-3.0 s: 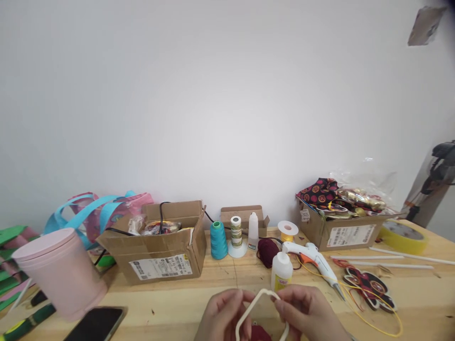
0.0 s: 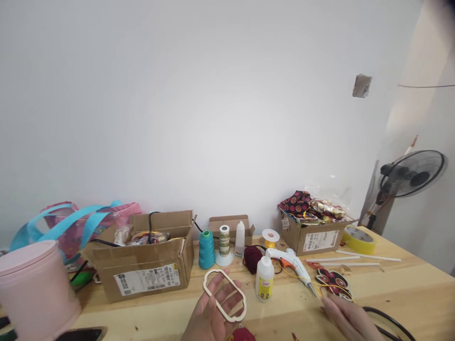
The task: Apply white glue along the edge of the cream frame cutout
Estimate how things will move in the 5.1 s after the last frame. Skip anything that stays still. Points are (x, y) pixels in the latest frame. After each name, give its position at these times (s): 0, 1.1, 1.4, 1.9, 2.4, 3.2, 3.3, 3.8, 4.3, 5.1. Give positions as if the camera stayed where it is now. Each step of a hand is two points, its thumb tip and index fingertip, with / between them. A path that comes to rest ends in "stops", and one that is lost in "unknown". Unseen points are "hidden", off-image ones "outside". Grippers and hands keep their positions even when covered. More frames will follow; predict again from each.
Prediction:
cream frame cutout: (225, 296) (226, 297) (235, 304) (232, 301) (239, 308) (249, 321) (251, 325) (256, 329) stops
white glue bottle with yellow label: (264, 278) (273, 258) (286, 254) (283, 243) (277, 258) (282, 256) (282, 257) (281, 259) (279, 262) (279, 265)
left hand: (214, 292)/(223, 273) (214, 285)/(230, 274) (224, 285)/(245, 285) (221, 285)/(241, 284) (226, 290)/(248, 289) (238, 298)/(265, 306) (240, 300)/(268, 309) (244, 309)/(267, 317) stops
right hand: (311, 291)/(320, 312) (278, 265)/(277, 248) (298, 249)/(295, 247) (293, 234)/(281, 228) (273, 260)/(269, 253) (270, 260)/(275, 246) (271, 259)/(274, 245) (269, 263)/(274, 254) (265, 267)/(271, 256) (264, 271)/(271, 256)

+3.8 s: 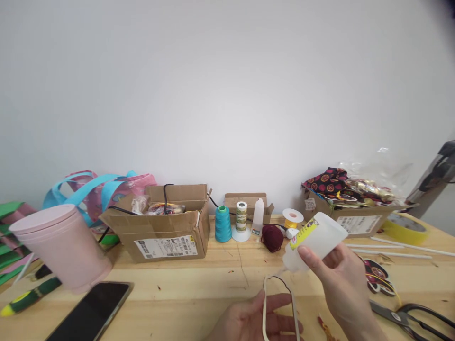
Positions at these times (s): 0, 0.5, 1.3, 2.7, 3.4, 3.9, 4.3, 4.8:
left hand: (265, 288)/(293, 300) (265, 287)/(294, 299) (266, 287)/(295, 303) (266, 289)/(295, 302) (266, 290)/(295, 301) (264, 289)/(292, 299) (262, 289)/(288, 294) (263, 289)/(287, 291)
right hand: (300, 246)/(304, 236) (295, 250)/(300, 237) (293, 254)/(300, 238) (291, 256)/(298, 243) (293, 255)/(302, 250) (293, 255)/(302, 245) (297, 255)/(305, 238) (303, 247)/(311, 231)

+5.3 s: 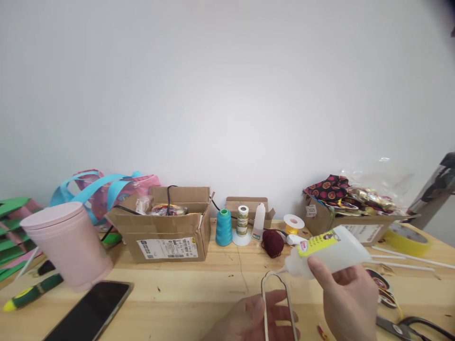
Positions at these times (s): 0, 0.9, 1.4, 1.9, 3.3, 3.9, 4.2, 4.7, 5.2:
cream frame cutout: (279, 310) (277, 310) (278, 311) (279, 311) (281, 315) (277, 311) (273, 308) (270, 304) (265, 303)
white glue bottle with yellow label: (326, 254) (329, 259) (329, 259) (330, 258) (324, 267) (331, 260) (331, 260) (332, 261) (333, 264)
left hand: (263, 298)/(288, 294) (263, 294)/(290, 296) (263, 296)/(291, 297) (261, 295)/(288, 299) (265, 297)/(292, 303) (261, 294)/(289, 299) (261, 290)/(290, 293) (260, 282)/(291, 284) (254, 279)/(283, 283)
right hand: (305, 254)/(316, 243) (305, 260)/(318, 256) (307, 260)/(321, 257) (307, 257)/(321, 256) (300, 268)/(313, 261) (308, 262)/(319, 256) (307, 262)/(319, 254) (306, 263)/(319, 256) (305, 265)/(318, 260)

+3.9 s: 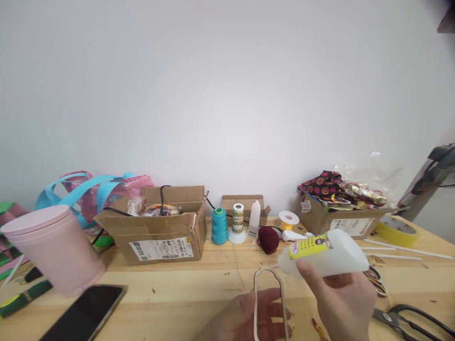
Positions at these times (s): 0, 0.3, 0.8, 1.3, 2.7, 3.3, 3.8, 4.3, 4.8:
cream frame cutout: (271, 307) (267, 304) (263, 301) (259, 300) (252, 293) (250, 292) (247, 289) (248, 288) (246, 284)
white glue bottle with yellow label: (322, 255) (322, 254) (323, 255) (323, 258) (321, 264) (320, 267) (314, 275) (313, 280) (309, 285)
left hand: (255, 291)/(283, 294) (254, 287)/(283, 289) (253, 279)/(283, 280) (248, 276)/(277, 279) (239, 270)/(270, 280) (240, 266)/(272, 281) (236, 264)/(274, 279) (237, 264)/(275, 284) (236, 263)/(271, 280)
right hand: (299, 258)/(311, 251) (299, 257)/(311, 249) (298, 258)/(310, 251) (297, 261)/(310, 255) (292, 273)/(306, 253) (293, 275)/(303, 252) (290, 285)/(302, 253) (289, 299)/(297, 264) (283, 313)/(288, 270)

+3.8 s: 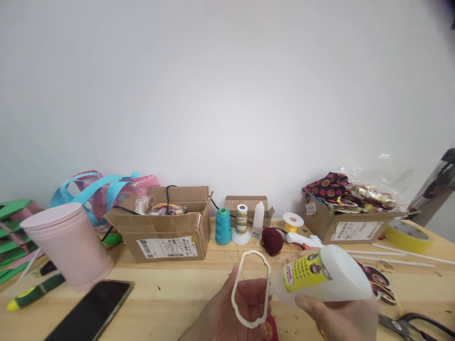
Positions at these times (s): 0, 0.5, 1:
white glue bottle with yellow label: (320, 278) (319, 282) (314, 287)
right hand: (295, 286)/(307, 254) (294, 300)/(303, 265) (288, 313)/(293, 271)

